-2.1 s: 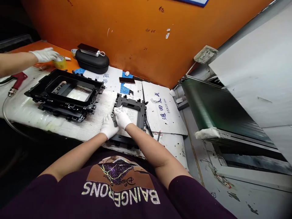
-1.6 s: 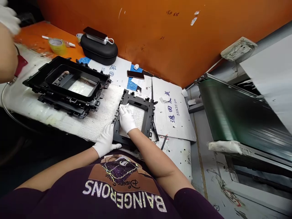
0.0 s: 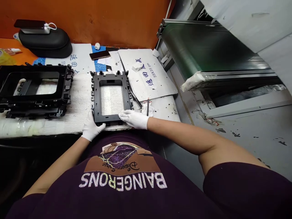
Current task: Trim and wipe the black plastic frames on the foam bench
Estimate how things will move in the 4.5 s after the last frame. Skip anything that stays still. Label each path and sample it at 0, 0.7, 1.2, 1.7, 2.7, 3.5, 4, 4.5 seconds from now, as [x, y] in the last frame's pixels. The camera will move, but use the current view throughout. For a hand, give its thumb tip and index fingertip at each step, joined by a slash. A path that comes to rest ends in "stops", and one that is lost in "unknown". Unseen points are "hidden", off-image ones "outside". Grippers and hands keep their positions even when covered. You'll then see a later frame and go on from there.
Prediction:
folded white wipe: [122, 114] [124, 116] [142, 110] [128, 110] [124, 77] [129, 111] [123, 75] [125, 95]
left hand: [104, 123]/[91, 110] [104, 124]/[91, 111] [107, 126]/[92, 110] [121, 124]/[116, 118] stops
right hand: [127, 122]/[119, 118] [126, 122]/[121, 122] [145, 117]/[138, 111] [128, 120]/[125, 111] [123, 82]/[121, 77] [129, 119]/[125, 112] [122, 79]/[120, 78] [126, 102]/[121, 96]

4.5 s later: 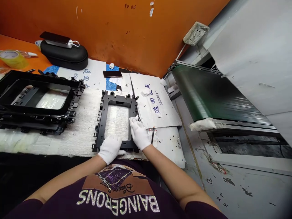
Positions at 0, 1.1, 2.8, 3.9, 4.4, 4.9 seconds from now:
folded white wipe: [133, 120] [105, 106] [138, 112] [137, 101] [124, 98] [104, 96]
left hand: [123, 151]/[118, 143] [107, 146]/[94, 131] [110, 113]/[103, 111] [108, 113]/[102, 111] [108, 114]/[102, 112] [109, 110]/[103, 107]
right hand: [133, 128]/[128, 119] [105, 112]/[102, 105] [143, 115]/[138, 108] [140, 107]/[134, 99] [124, 103]/[120, 97] [101, 102]/[98, 100]

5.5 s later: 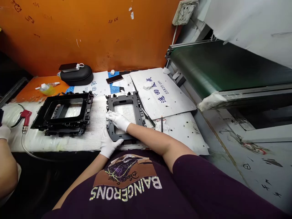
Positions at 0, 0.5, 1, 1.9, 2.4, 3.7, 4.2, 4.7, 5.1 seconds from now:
folded white wipe: [109, 114] [116, 136] [163, 116] [139, 124] [153, 99] hidden [150, 110] stops
thin pen-like trimming tool: [162, 125] [162, 125] [162, 125] [162, 125] [162, 125] [162, 125] [162, 125] [162, 127] [152, 117]
flat black stick: [150, 120] [150, 120] [150, 120] [150, 120] [150, 120] hidden [151, 114] hidden hidden
left hand: [121, 138]/[107, 125] [120, 140]/[106, 124] [115, 126]/[105, 119] [117, 121]/[111, 119] [116, 121]/[110, 120] [113, 123]/[107, 121] stops
right hand: [112, 120]/[104, 116] [122, 143]/[118, 144] [164, 119]/[158, 113] [141, 128]/[135, 122] [152, 99]/[149, 96] unknown

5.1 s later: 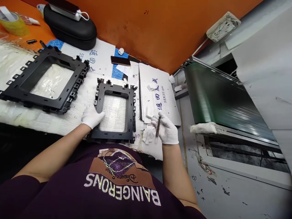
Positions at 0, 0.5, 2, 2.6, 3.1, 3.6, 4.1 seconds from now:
black plastic frame: [114, 112] [113, 110] [117, 114] [116, 113] [114, 114] [120, 112] [120, 112]
thin pen-like trimming tool: [158, 127] [127, 101] [111, 86] [110, 86] [140, 106] [147, 141] [160, 215]
left hand: [104, 113]/[95, 108] [107, 109]/[104, 99] [104, 117]/[98, 106] [104, 117]/[98, 106] [105, 111]/[97, 109] [101, 108]/[99, 108] [107, 124]/[101, 99]
right hand: [159, 117]/[160, 114] [117, 100]/[115, 105] [104, 87]/[108, 92] [103, 87]/[108, 93] [134, 100]/[133, 104] unknown

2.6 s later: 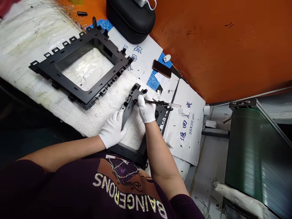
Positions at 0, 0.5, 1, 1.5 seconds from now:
black plastic frame: [139, 128] [136, 127] [150, 134] [181, 169]
thin pen-like trimming tool: [155, 103] [194, 154] outside hidden
left hand: [124, 126]/[122, 110] [128, 120]/[120, 113] [132, 122]/[129, 120] [155, 178]/[158, 133]
right hand: [139, 94]/[141, 102] [173, 128]/[167, 130] unknown

